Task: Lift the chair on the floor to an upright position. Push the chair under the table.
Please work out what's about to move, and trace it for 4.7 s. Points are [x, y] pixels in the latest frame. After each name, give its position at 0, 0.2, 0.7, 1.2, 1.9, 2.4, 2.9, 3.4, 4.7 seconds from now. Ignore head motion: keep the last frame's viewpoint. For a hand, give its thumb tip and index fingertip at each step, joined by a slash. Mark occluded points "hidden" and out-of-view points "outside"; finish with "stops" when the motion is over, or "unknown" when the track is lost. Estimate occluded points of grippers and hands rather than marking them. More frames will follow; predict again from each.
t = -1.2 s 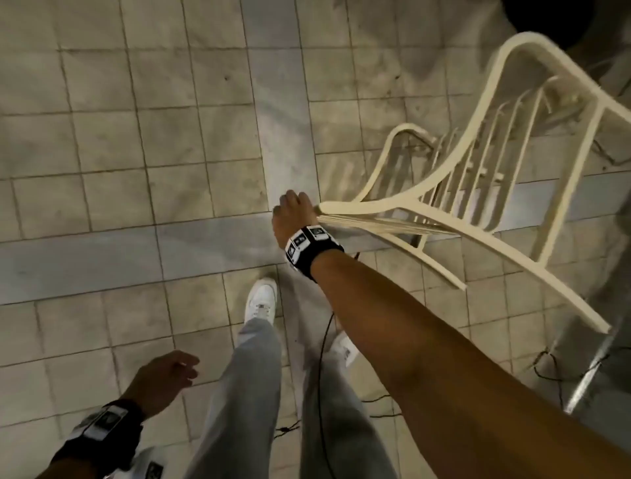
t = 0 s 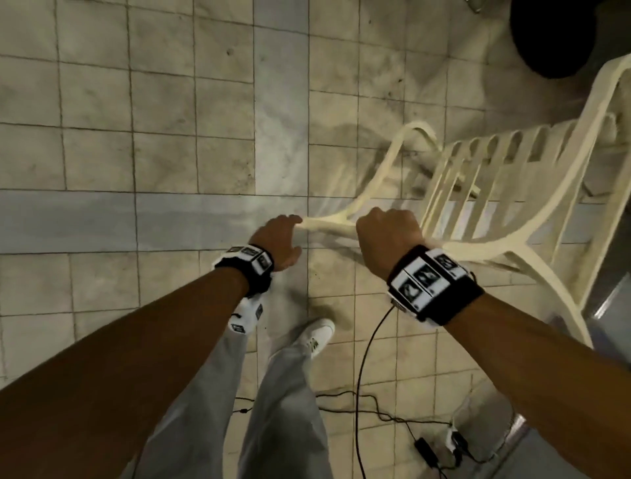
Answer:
cream slatted armchair: [493, 198] [511, 204] [595, 195] [614, 232] [588, 283] [607, 257] outside outside outside
left hand: [301, 251]/[299, 226] [342, 235]/[335, 216] [357, 187]/[365, 172] [501, 248]/[508, 236] [421, 289]/[445, 251] unknown
right hand: [368, 237]/[367, 233] [404, 241]/[401, 242] [537, 262]/[527, 253] [596, 384]/[591, 348] [513, 394]/[527, 370] [500, 324]/[516, 322] [528, 282]/[547, 289] outside outside

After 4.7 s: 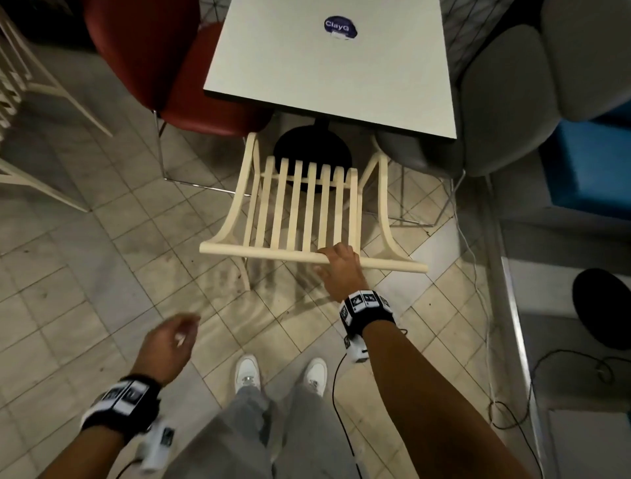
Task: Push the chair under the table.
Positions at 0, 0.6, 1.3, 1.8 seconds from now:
cream slatted armchair: [307, 212] [315, 209] [317, 190] [322, 188]
left hand: [194, 335]/[200, 326] [275, 259]/[270, 248] [278, 230]/[270, 216] [272, 228]/[267, 213]
right hand: [317, 266]/[321, 253] [384, 270]/[390, 261] [382, 247]/[388, 240] [384, 257]/[392, 237]

